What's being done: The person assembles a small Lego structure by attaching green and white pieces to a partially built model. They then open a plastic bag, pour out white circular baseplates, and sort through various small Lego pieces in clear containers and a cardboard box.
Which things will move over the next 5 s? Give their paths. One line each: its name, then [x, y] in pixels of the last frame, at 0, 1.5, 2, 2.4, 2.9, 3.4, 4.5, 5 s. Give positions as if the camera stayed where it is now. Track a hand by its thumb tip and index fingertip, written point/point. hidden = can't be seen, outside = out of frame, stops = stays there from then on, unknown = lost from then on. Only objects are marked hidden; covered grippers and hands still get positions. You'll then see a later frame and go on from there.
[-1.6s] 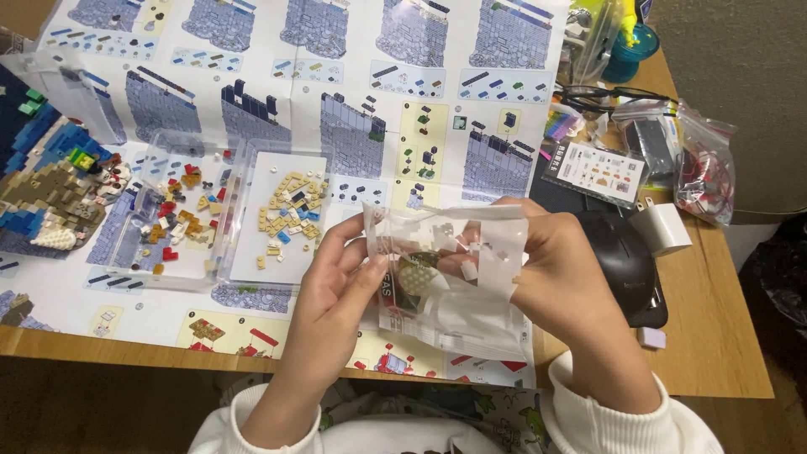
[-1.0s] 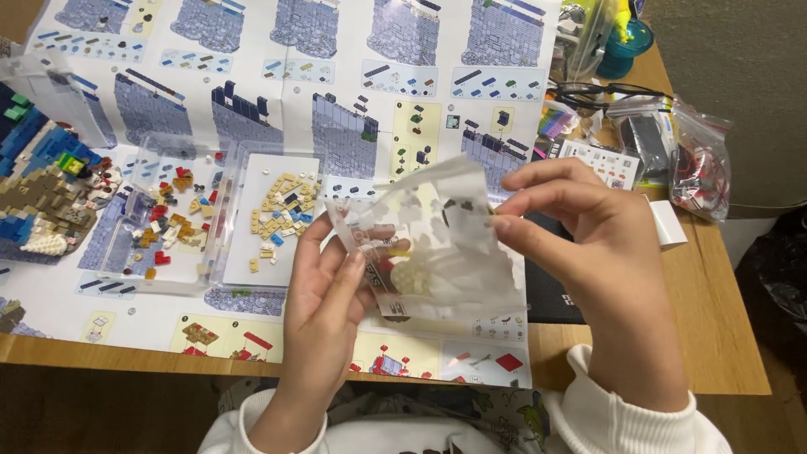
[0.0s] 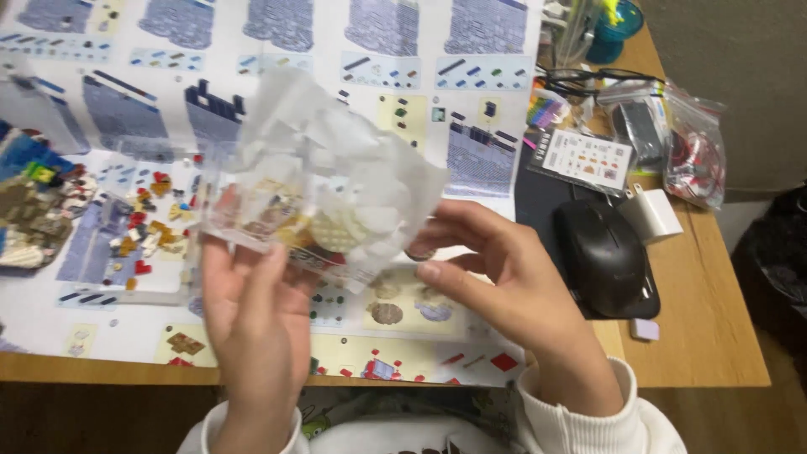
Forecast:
right hand: [426, 257]/[418, 215] [550, 225]/[544, 215] [550, 222]/[542, 214] [538, 217]/[526, 207] [545, 209]/[522, 184] [412, 253]/[396, 221] [429, 268]/[419, 252] [428, 269]/[418, 255]

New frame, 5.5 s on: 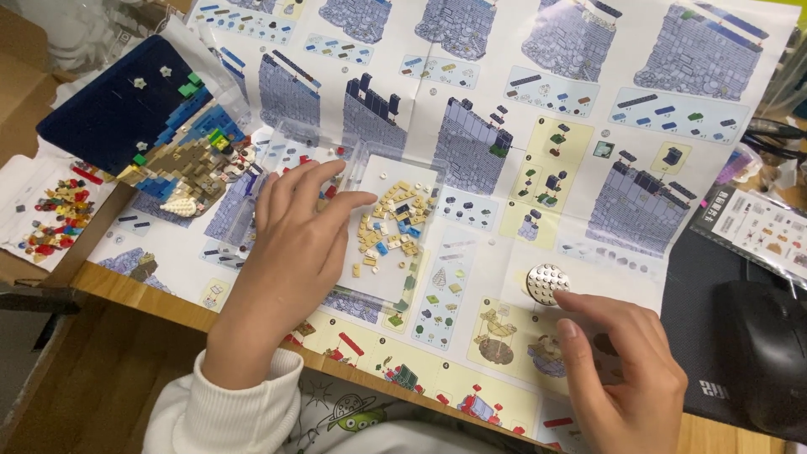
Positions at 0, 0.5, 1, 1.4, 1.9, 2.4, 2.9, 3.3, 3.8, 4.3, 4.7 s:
clear hinged case of Lego pieces: [343, 221] [343, 221] [343, 221] [343, 221] [343, 221] [344, 225] [370, 241] [365, 248] [405, 270] [419, 276] [412, 272]
left hand: [343, 223]/[370, 206] [342, 226]/[375, 208] [338, 237]/[380, 225] [366, 255]/[393, 252] [348, 242]/[362, 241] [335, 241]/[351, 236] [356, 268]/[377, 232] [267, 247]/[284, 207] [297, 300]/[322, 269] [394, 262]/[400, 246] [394, 246]/[387, 238]
right hand: [569, 324]/[560, 302] [568, 323]/[560, 302] [569, 325]/[560, 304] [567, 327]/[558, 305] [567, 327]/[559, 306] [566, 327]/[558, 307] [564, 327]/[556, 307] [565, 328]/[555, 309] [565, 324]/[557, 304] [604, 331]/[596, 318] [707, 374]/[695, 358]

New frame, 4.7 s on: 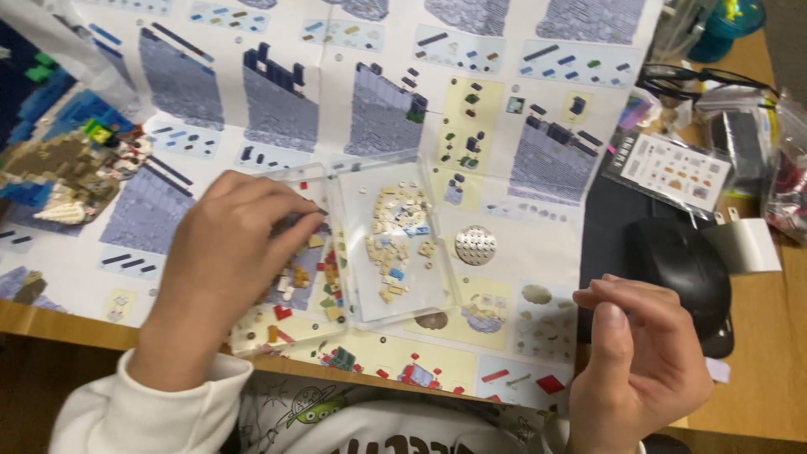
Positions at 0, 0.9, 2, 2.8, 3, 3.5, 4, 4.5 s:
clear hinged case of Lego pieces: [340, 250] [324, 240] [324, 240] [317, 235] [318, 235] [323, 242] [315, 238] [314, 239]
left hand: [316, 225]/[309, 217] [423, 232]/[421, 198] [462, 279]/[490, 278] [359, 284]/[338, 229] [374, 305]/[347, 227] [160, 274]/[142, 197] [182, 219]/[189, 170] [218, 251]/[235, 227]
right hand: [613, 304]/[603, 292] [700, 340]/[689, 321] [598, 299]/[580, 282] [421, 285]/[408, 265] [423, 285]/[411, 268] [416, 283]/[408, 264] [421, 274]/[406, 261] [418, 278]/[406, 257]

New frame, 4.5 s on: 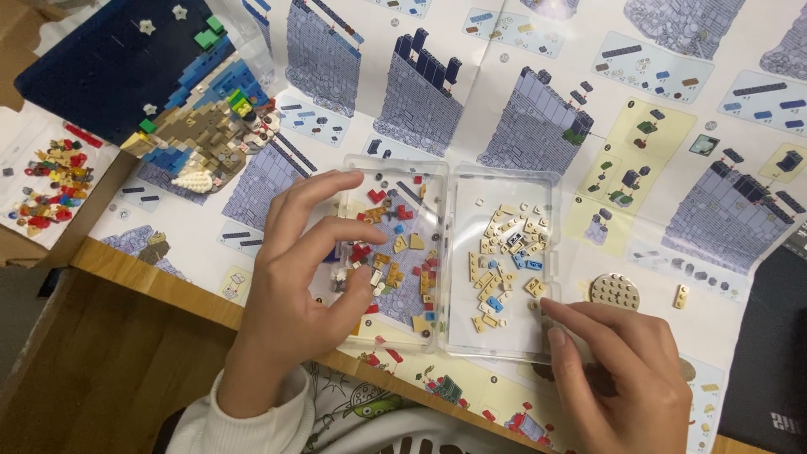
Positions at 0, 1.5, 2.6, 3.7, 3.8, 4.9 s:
clear hinged case of Lego pieces: [444, 261] [430, 247] [465, 266] [449, 257] [447, 255] [468, 262]
left hand: [360, 263]/[383, 243] [406, 280]/[423, 257] [403, 306]/[408, 269] [346, 227]/[358, 180] [351, 226]/[362, 181] [367, 235]/[362, 193]
right hand: [558, 330]/[547, 304] [562, 435]/[569, 443] [550, 430]/[545, 426] [549, 348]/[532, 325] [561, 347]/[533, 326] [628, 353]/[577, 343]

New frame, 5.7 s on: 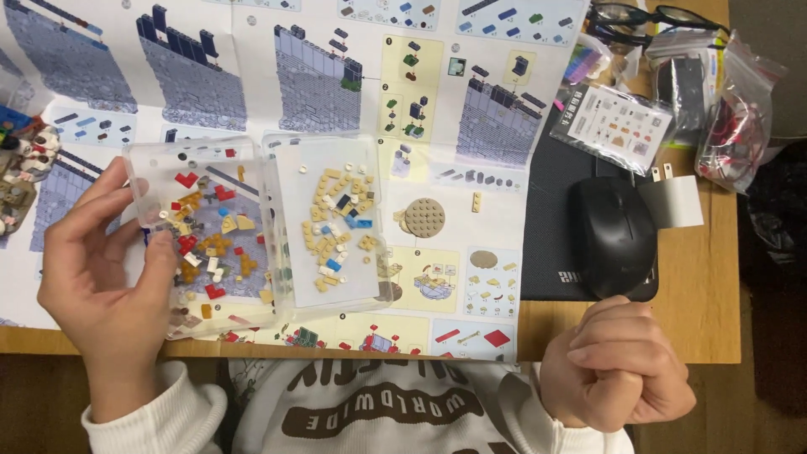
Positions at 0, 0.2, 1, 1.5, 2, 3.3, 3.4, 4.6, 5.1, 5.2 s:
clear hinged case of Lego pieces: [267, 233] [266, 230] [250, 230] [232, 232] [216, 217] [200, 201] [201, 201] [194, 233] [209, 228] [220, 227]
left hand: [162, 228]/[124, 197] [159, 226]/[126, 193] [128, 225]/[103, 176] [105, 227]/[104, 180] [67, 256]/[51, 195] [12, 281]/outside [11, 281]/[8, 219] [67, 274]/[49, 197] [98, 262]/[100, 197] [109, 261]/[112, 204]
right hand: [598, 353]/[584, 361] [602, 352]/[582, 356] [300, 244]/[275, 215] [292, 240]/[266, 227] [186, 253]/[187, 231] [226, 228]/[225, 245] [224, 232]/[223, 243] [161, 259]/[138, 249] [126, 268]/[138, 262] [133, 266]/[143, 263]

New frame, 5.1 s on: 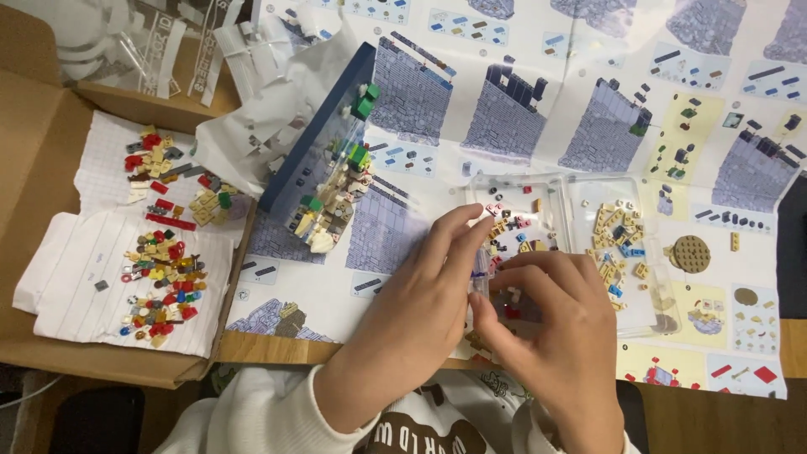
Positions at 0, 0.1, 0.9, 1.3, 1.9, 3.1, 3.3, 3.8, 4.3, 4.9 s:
clear hinged case of Lego pieces: [567, 259] [570, 258] [566, 251] [558, 243] [555, 238] [555, 237] [556, 236] [556, 238] [555, 243] [565, 241]
left hand: [460, 286]/[494, 225] [458, 286]/[494, 232] [457, 253]/[478, 243] [470, 254]/[491, 250] [490, 267]/[503, 254] [491, 272]/[512, 248] [510, 301]/[514, 261] [510, 309]/[501, 261] [487, 303]/[482, 267] [480, 293]/[496, 272]
right hand: [485, 293]/[491, 288] [487, 292]/[491, 289] [497, 298]/[500, 290] [514, 305]/[507, 291] [535, 313]/[526, 295] [537, 317]/[525, 297] [540, 317]/[525, 296] [534, 322]/[523, 300] [498, 321]/[499, 302] [536, 291]/[528, 279]

